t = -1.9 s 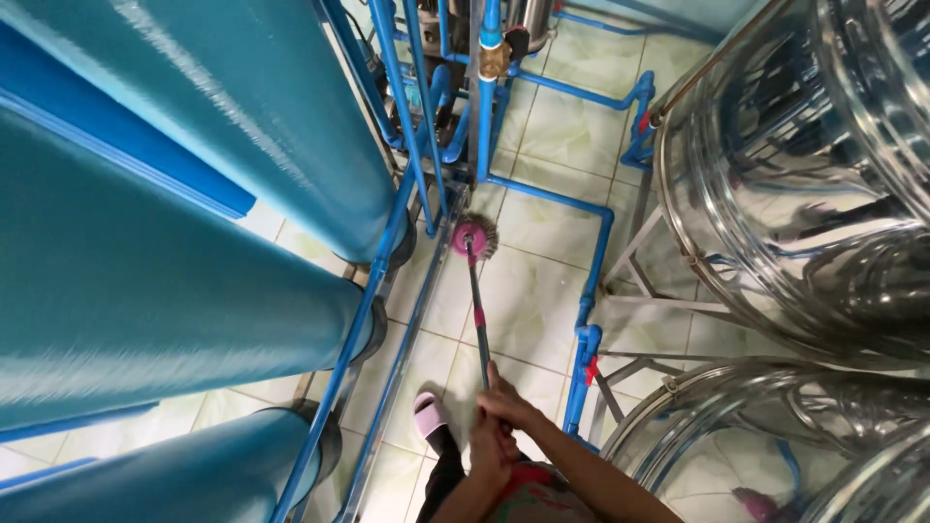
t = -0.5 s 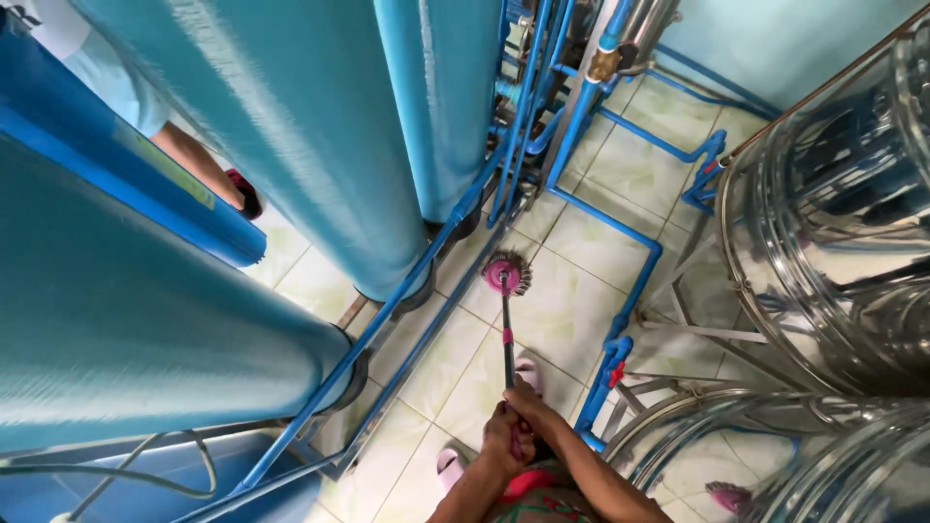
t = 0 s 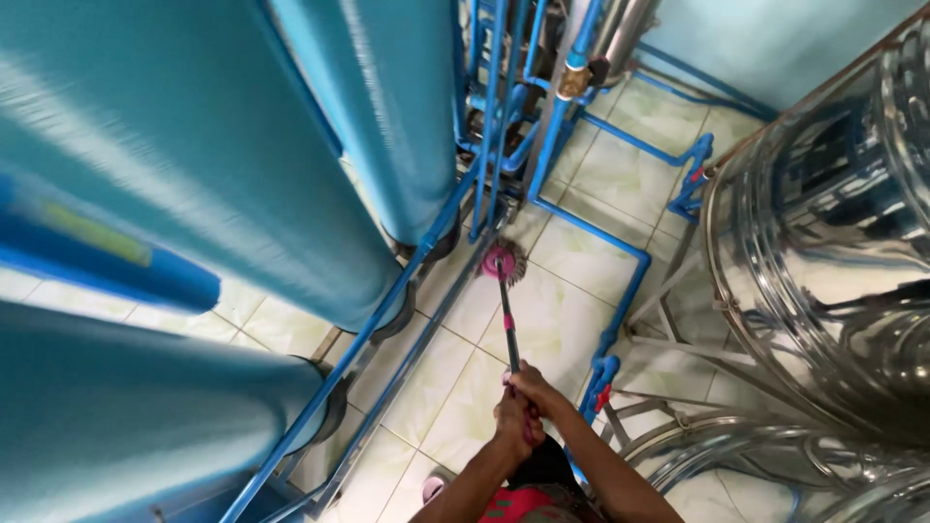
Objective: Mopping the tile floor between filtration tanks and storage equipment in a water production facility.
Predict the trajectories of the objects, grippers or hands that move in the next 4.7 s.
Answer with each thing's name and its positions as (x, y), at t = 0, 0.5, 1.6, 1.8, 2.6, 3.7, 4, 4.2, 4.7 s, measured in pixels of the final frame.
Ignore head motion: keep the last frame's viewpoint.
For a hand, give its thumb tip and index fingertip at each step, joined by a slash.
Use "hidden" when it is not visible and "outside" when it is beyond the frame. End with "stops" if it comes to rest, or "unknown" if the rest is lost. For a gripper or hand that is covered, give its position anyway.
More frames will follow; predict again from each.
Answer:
pink spin mop with metal handle: (509, 321) (498, 322) (610, 385) (598, 397) (563, 377) (656, 323) (649, 306) (605, 319) (601, 332)
left hand: (518, 392)/(524, 395) (486, 410)/(490, 389) (572, 460)/(578, 457) (553, 479)/(562, 467) (487, 443)/(490, 417) (590, 359)/(593, 340) (571, 331)/(578, 316) (511, 349)/(528, 330) (513, 355)/(519, 344)
right hand: (505, 378)/(508, 374) (482, 382)/(496, 363) (565, 432)/(569, 426) (543, 444)/(543, 449) (513, 389)/(508, 396) (592, 339)/(587, 341) (571, 326)/(563, 325) (520, 341)/(513, 341) (519, 353)/(521, 363)

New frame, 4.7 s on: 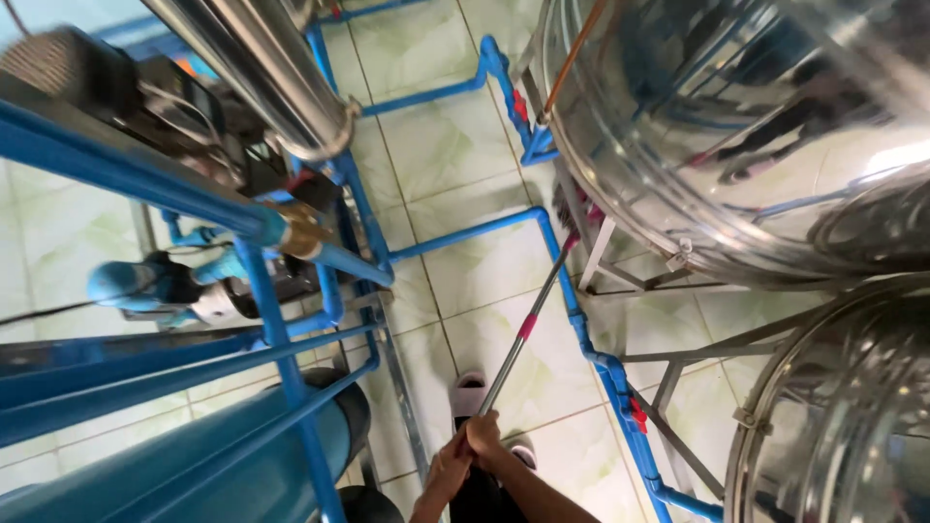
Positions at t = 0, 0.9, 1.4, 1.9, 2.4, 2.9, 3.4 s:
pink spin mop with metal handle: (527, 325) (511, 231) (500, 325) (514, 262) (519, 268) (532, 345) (551, 317)
left hand: (473, 446)/(468, 421) (483, 332)/(481, 318) (484, 473)/(481, 449) (505, 383)/(495, 368) (493, 393)/(491, 379) (487, 481)/(487, 457) (509, 438)/(506, 421)
right hand: (476, 415)/(485, 415) (483, 312)/(489, 316) (476, 433)/(490, 424) (490, 364)/(493, 365) (491, 374)/(495, 373) (489, 437)/(499, 442) (499, 413)/(506, 413)

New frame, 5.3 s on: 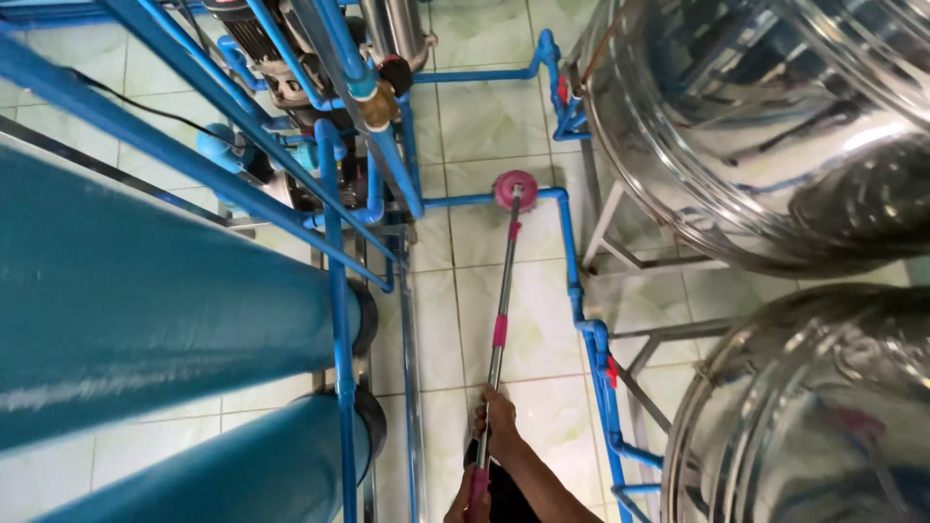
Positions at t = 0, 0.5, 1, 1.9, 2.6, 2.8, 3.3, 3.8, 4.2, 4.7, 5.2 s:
pink spin mop with metal handle: (500, 330) (576, 404) (641, 361) (642, 280) (685, 275) (700, 280) (667, 293) (671, 248) (670, 235) (638, 298) (639, 298)
right hand: (486, 385)/(480, 396) (544, 462)/(537, 476) (603, 411)/(598, 421) (605, 344)/(612, 337) (626, 322)/(627, 317) (641, 318)/(641, 312) (612, 358)/(624, 339) (641, 330)/(651, 313) (644, 315)/(655, 297) (630, 334)/(613, 341) (601, 339)/(598, 350)

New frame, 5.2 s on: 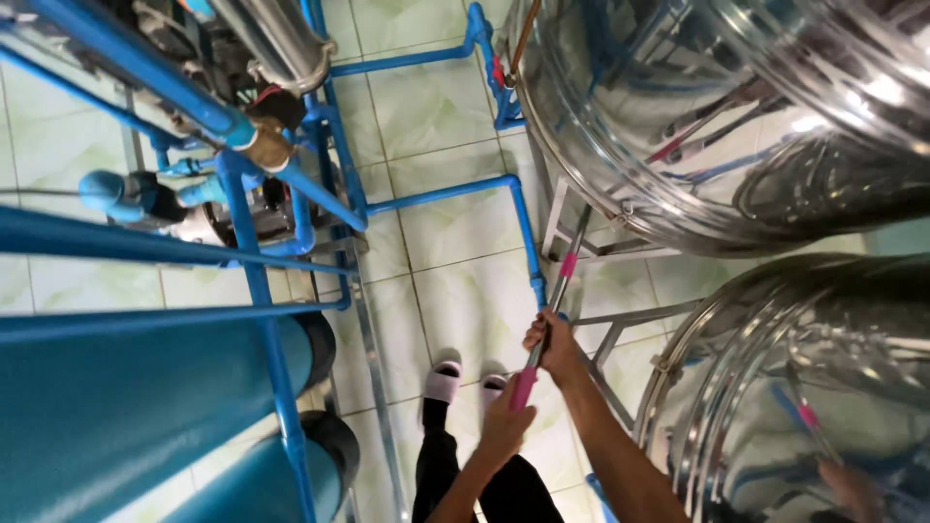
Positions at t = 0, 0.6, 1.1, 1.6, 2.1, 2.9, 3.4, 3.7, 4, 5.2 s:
pink spin mop with metal handle: (568, 266) (524, 364) (460, 408) (421, 454) (463, 389) (541, 456) (556, 409) (573, 494) outside outside
left hand: (534, 409)/(525, 375) outside/(437, 513) outside outside (449, 498)/(449, 479) (581, 521)/(550, 475) (580, 477)/(563, 445) outside outside outside
right hand: (544, 310)/(543, 320) (492, 395)/(496, 411) (425, 439)/(430, 455) (394, 496)/(399, 508) (457, 479)/(448, 485) outside (589, 512)/(586, 521) outside outside outside

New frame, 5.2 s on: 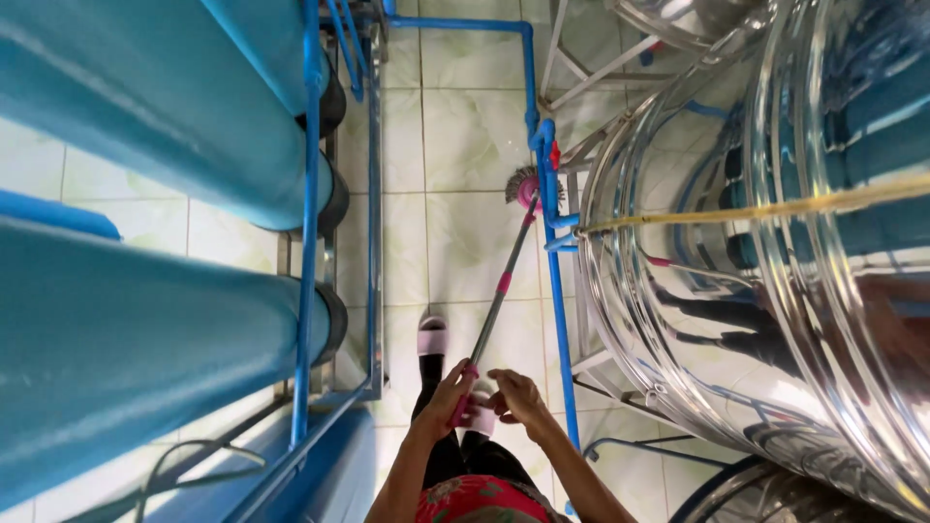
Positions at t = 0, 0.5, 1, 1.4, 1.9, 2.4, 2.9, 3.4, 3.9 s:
pink spin mop with metal handle: (504, 282) (501, 391) (492, 489) (482, 484) (466, 404) (483, 289) (475, 318) (481, 298) (458, 356)
left hand: (471, 373)/(470, 359) (456, 512)/(456, 500) unknown
right hand: (498, 374)/(489, 371) (473, 440)/(477, 445) outside outside (432, 465)/(436, 474) (444, 379)/(445, 377) (425, 410)/(424, 417) (432, 384)/(433, 395) (406, 475)/(407, 487)

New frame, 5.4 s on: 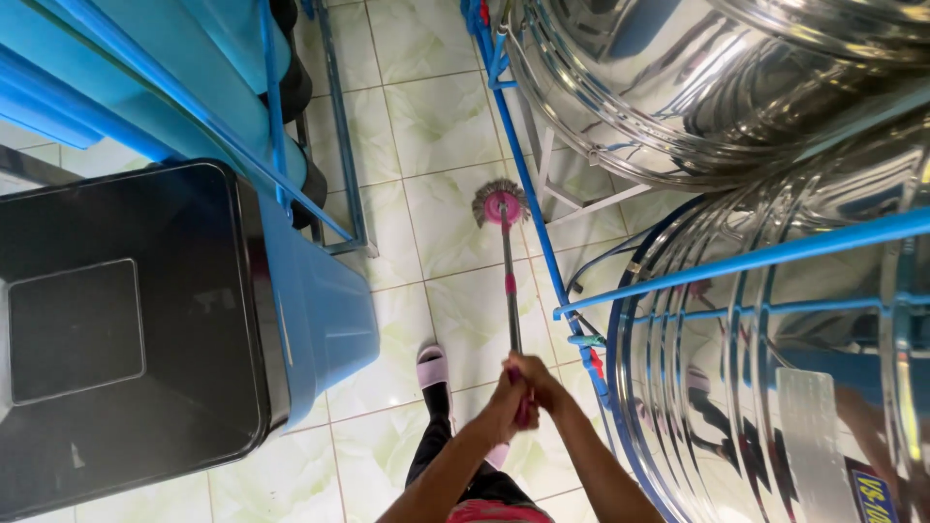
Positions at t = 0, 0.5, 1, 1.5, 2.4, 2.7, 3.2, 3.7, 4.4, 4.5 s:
pink spin mop with metal handle: (510, 283) (521, 333) (436, 320) (469, 391) (526, 352) (484, 371) (465, 428) (418, 353) (436, 394) (438, 380)
left hand: (529, 382)/(525, 384) (557, 393)/(528, 378) (483, 370)/(455, 341) (537, 454)/(529, 445) (567, 414)/(540, 390) (534, 429)/(498, 405) (535, 468)/(511, 464) (476, 395)/(461, 384) (477, 466)/(450, 431) (475, 451)/(450, 418)
right hand: (509, 359)/(503, 369) (558, 446)/(553, 436) (487, 420)/(484, 398) (550, 504)/(544, 472) (575, 460)/(567, 452) (546, 487)/(540, 457) outside/(546, 501) (475, 447)/(470, 428) (473, 505)/(470, 487) (470, 486)/(466, 470)

